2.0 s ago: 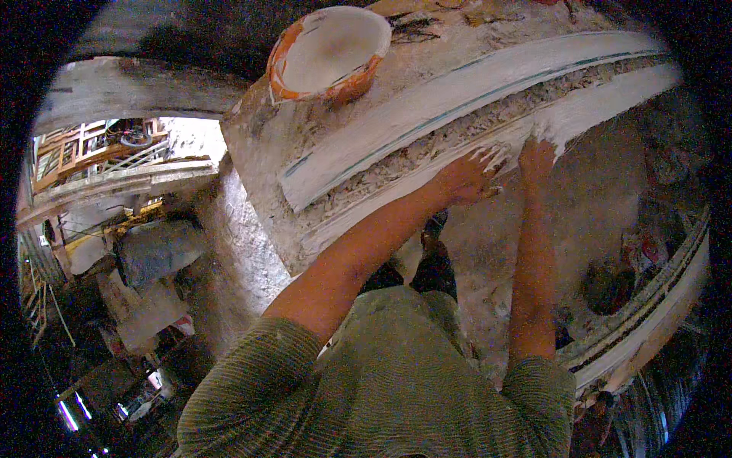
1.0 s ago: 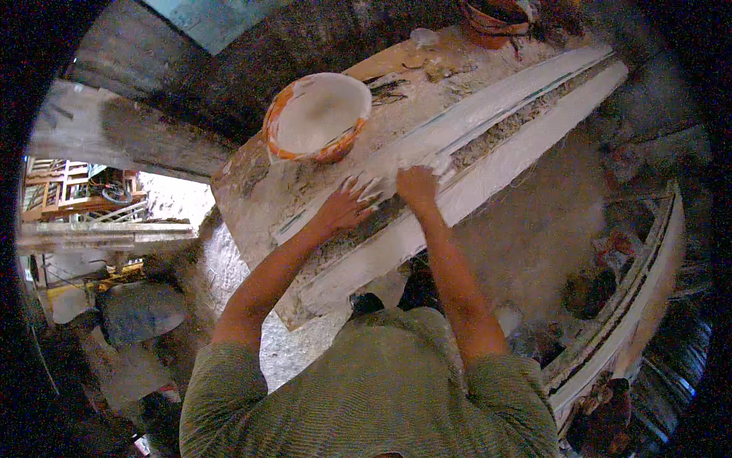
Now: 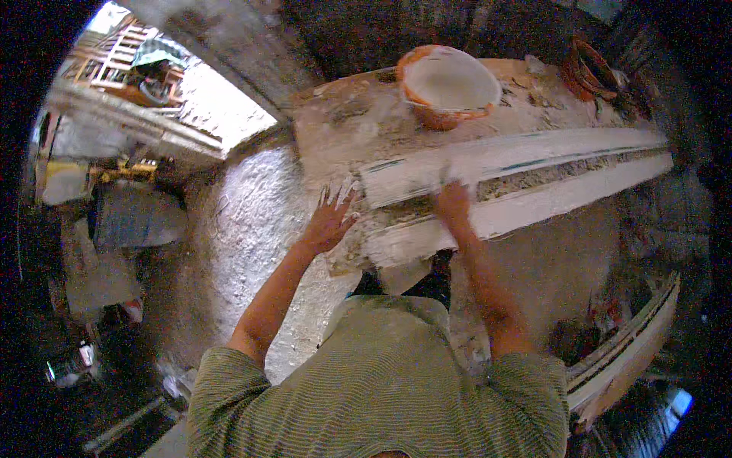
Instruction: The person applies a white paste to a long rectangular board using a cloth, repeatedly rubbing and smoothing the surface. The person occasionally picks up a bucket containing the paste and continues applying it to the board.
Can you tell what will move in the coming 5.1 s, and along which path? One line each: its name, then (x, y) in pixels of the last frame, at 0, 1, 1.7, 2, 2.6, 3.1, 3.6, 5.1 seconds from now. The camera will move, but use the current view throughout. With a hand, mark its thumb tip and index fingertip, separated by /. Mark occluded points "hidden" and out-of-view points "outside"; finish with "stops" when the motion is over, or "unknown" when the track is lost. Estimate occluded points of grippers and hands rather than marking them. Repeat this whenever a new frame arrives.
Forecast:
left hand: (357, 219)/(354, 189) (375, 240)/(385, 215) (375, 262)/(389, 243) (378, 270)/(388, 255) (413, 262)/(425, 245) (410, 256)/(422, 234) (384, 261)/(391, 233) unknown
right hand: (427, 197)/(438, 182) (420, 265)/(432, 259) (388, 270)/(403, 267) (445, 245)/(456, 240) (448, 248)/(461, 244) (472, 217)/(480, 209) (451, 245)/(462, 238) (445, 245)/(456, 243)

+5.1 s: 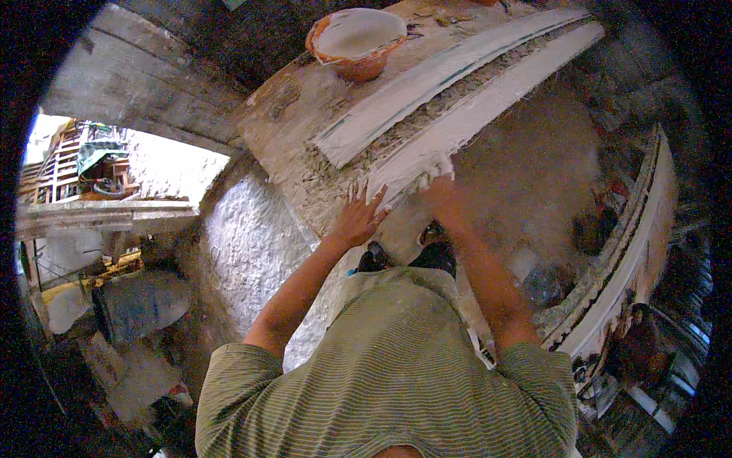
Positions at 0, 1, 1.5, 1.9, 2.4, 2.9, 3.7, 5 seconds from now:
right hand: (425, 179)/(434, 173) (472, 132)/(478, 133) (498, 111)/(503, 111) (464, 142)/(472, 143) (502, 107)/(510, 91) (471, 144)/(474, 132) (399, 171)/(410, 163) (421, 165)/(432, 149)

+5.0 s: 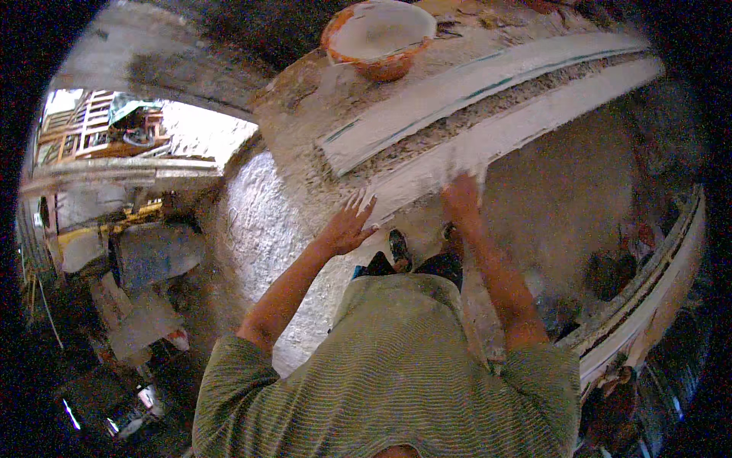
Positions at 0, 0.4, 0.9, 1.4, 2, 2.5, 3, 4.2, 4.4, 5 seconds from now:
left hand: (376, 229)/(374, 196) (352, 229)/(342, 199) (355, 222)/(345, 191) (367, 220)/(360, 187) (380, 211)/(375, 178) (374, 207)/(364, 176) (360, 213)/(349, 183) (350, 204)/(340, 177) (354, 206)/(342, 179) (362, 241)/(369, 226)
right hand: (432, 180)/(449, 163) (394, 210)/(411, 189) (401, 212)/(410, 198) (409, 197)/(421, 187) (421, 188)/(437, 183) (433, 183)/(454, 171) (423, 192)/(437, 182) (365, 227)/(376, 216) (419, 180)/(428, 180) (464, 181)/(472, 161)

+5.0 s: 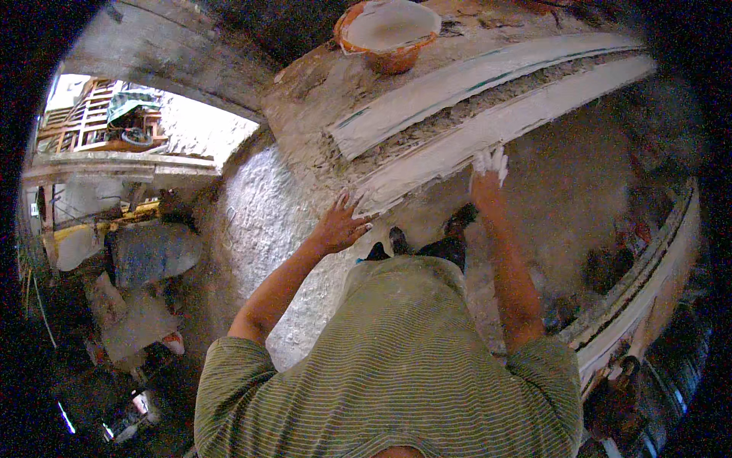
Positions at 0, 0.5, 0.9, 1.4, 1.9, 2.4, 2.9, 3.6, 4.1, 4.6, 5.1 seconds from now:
left hand: (369, 228)/(376, 213) (423, 197)/(429, 181) (484, 157)/(489, 146) (518, 137)/(520, 125) (552, 115)/(551, 104) (480, 162)/(472, 139) (457, 168)/(447, 140) (539, 127)/(537, 107) (554, 140)/(549, 121) (438, 198)/(435, 172) (467, 168)/(462, 142)
right hand: (468, 169)/(475, 150) (452, 174)/(454, 152) (513, 128)/(517, 132) (545, 121)/(546, 124) (570, 108)/(574, 111) (502, 142)/(509, 120) (507, 132)/(511, 117) (560, 110)/(562, 113) (552, 123)/(557, 123) (452, 180)/(460, 147) (469, 143)/(477, 142)

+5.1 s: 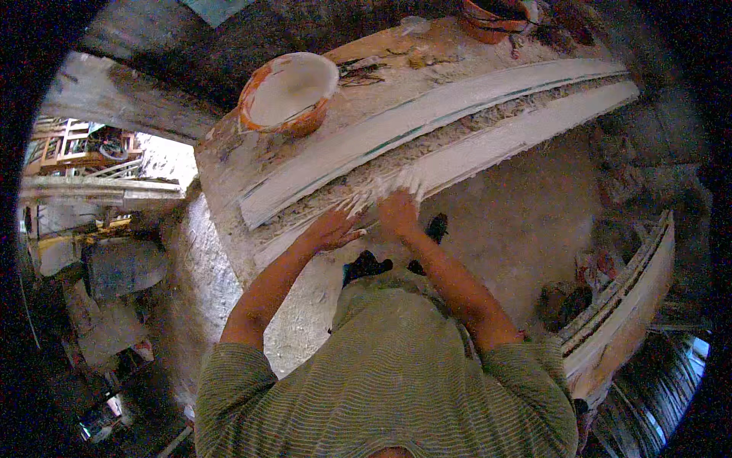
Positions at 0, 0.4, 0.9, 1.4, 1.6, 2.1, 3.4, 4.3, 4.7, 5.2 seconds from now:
left hand: (364, 234)/(364, 205) (413, 220)/(419, 194) (333, 253)/(335, 226) (359, 238)/(366, 220) (388, 222)/(396, 203) (509, 162)/(509, 147) (545, 142)/(543, 133) (528, 146)/(522, 130) (501, 162)/(489, 141) (489, 172)/(480, 153)
right hand: (379, 200)/(392, 197) (477, 151)/(486, 152) (363, 237)/(379, 205) (381, 218)/(397, 187) (429, 188)/(448, 170) (518, 144)/(520, 148) (554, 132)/(560, 125) (551, 138)/(547, 131) (545, 146)/(545, 131) (544, 129)/(550, 123)

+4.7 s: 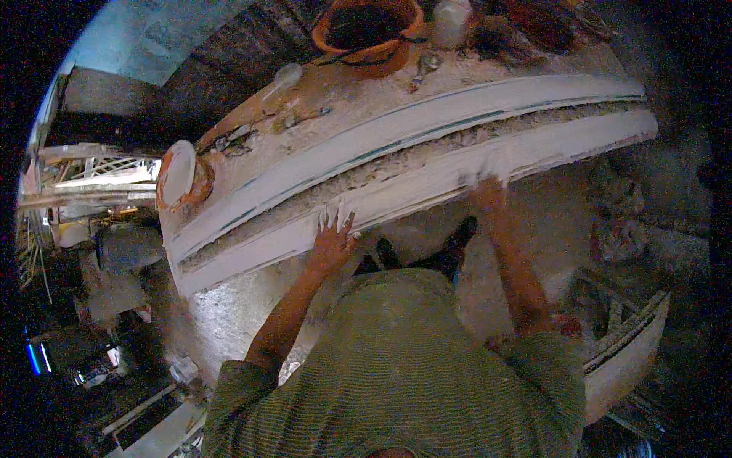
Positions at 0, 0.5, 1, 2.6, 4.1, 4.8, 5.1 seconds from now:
left hand: (357, 236)/(350, 210) (336, 248)/(336, 224) (359, 236)/(366, 211) (343, 243)/(354, 227) (298, 264)/(291, 239) (313, 253)/(321, 222) (364, 240)/(374, 210)
right hand: (465, 206)/(472, 185) (451, 189)/(469, 179) (408, 214)/(419, 199) (391, 221)/(410, 200) (325, 243)/(341, 214) (353, 229)/(363, 226) (418, 200)/(432, 198)

